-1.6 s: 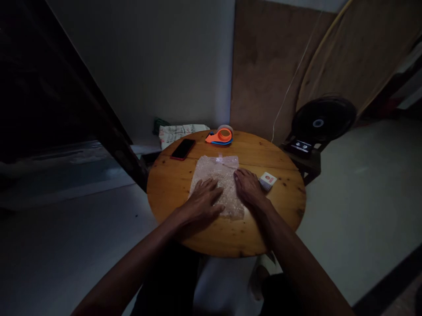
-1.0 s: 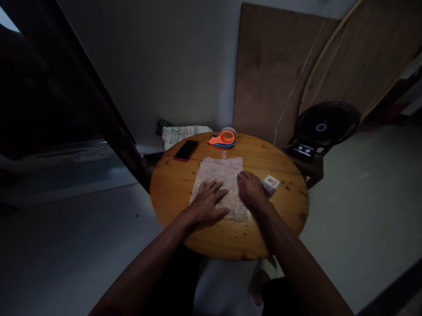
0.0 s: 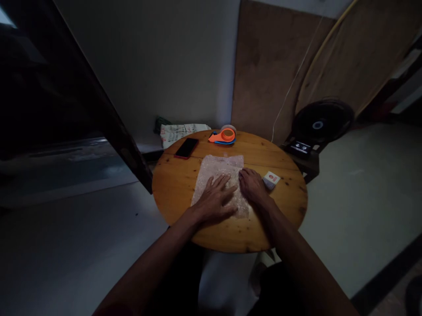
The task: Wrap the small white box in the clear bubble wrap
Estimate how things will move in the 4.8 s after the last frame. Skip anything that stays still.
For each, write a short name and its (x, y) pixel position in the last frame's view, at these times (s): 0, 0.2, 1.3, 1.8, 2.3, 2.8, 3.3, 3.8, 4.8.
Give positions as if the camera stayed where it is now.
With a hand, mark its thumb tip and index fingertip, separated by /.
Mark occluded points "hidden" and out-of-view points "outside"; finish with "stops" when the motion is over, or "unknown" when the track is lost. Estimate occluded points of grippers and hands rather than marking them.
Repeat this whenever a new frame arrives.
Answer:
small white box: (271, 180) (271, 180) (269, 180) (226, 180) (232, 178) (227, 182) (223, 181) stops
left hand: (235, 209)/(237, 188) (237, 215)/(238, 191) (236, 215)/(237, 193) (236, 214)/(239, 194) (233, 208)/(237, 192) (219, 200)/(218, 179) (218, 202)/(217, 174) stops
right hand: (241, 176)/(239, 173) (241, 176)/(239, 173) (265, 182)/(266, 175) (224, 184)/(222, 171) (232, 180)/(231, 168) (227, 188)/(227, 172) (225, 188)/(224, 174) stops

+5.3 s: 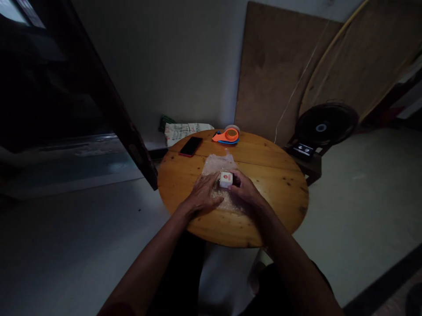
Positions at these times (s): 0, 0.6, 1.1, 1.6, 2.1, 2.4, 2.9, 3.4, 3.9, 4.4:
clear bubble wrap sheet: (221, 183) (223, 184) (223, 184) (225, 179) (227, 174) stops
left hand: (221, 199)/(221, 172) (212, 206)/(215, 197) (216, 209)/(216, 211) (217, 202)/(217, 205) (219, 175)/(219, 177) (221, 172)/(221, 170) (224, 174)/(224, 174) (226, 177)/(224, 176) (226, 180)/(225, 177) (228, 180)/(227, 176)
right hand: (230, 188)/(227, 172) (233, 184)/(230, 171) (242, 172)/(237, 169) unknown

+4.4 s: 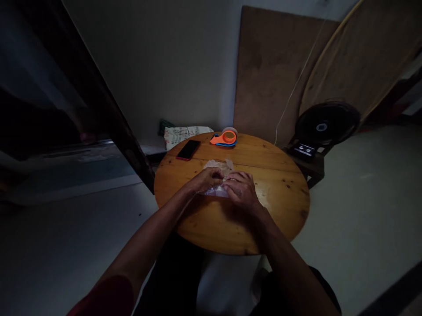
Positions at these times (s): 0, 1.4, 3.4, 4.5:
clear bubble wrap sheet: (222, 179) (215, 178) (222, 179) (230, 180)
left hand: (224, 184)/(223, 180) (204, 184)/(200, 180) (218, 180)/(217, 182) (223, 190)/(228, 188)

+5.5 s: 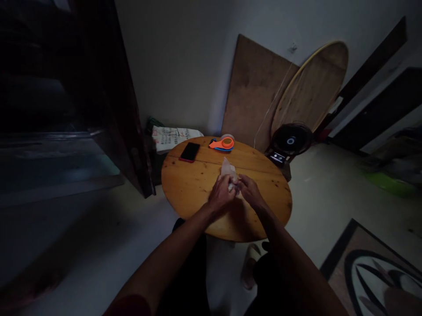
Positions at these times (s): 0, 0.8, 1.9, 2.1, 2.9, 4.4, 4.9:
clear bubble wrap sheet: (229, 177) (231, 177) (231, 178) (231, 178) (233, 177) (233, 191) (237, 189)
left hand: (232, 188)/(235, 182) (231, 186)/(230, 185) (232, 188)/(236, 183) (232, 188)/(236, 184) (233, 187)/(235, 183) (226, 197)/(234, 184) (236, 193)/(236, 188)

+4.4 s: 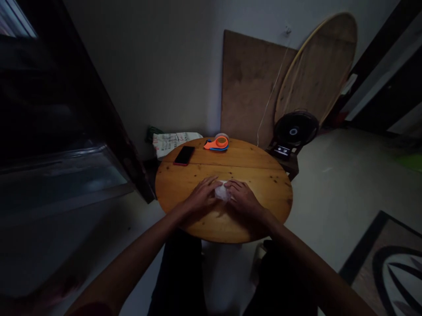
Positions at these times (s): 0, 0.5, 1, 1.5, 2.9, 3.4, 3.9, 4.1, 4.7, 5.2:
small white box: (223, 193) (226, 190) (226, 189) (227, 189) (223, 185) stops
smartphone in red case: (184, 155) (184, 155) (184, 155) (184, 155) (184, 155) (185, 154) (181, 165) (171, 183) (204, 218) (205, 254)
left hand: (216, 198)/(224, 184) (226, 193)/(227, 188) (225, 181)/(226, 180) (225, 185)/(225, 181) (211, 171)/(210, 168) (193, 160)/(186, 154) (179, 167)/(181, 169) (169, 186)/(173, 181) (209, 244)/(191, 213) (184, 241)/(201, 234)
right hand: (230, 196)/(224, 191) (231, 190)/(231, 188) (230, 187)/(227, 180) (230, 185)/(226, 181) (229, 187)/(226, 182) (228, 187)/(226, 182) (227, 190)/(226, 182) (230, 190)/(232, 177) (206, 237)/(201, 227) (213, 266)/(208, 251)

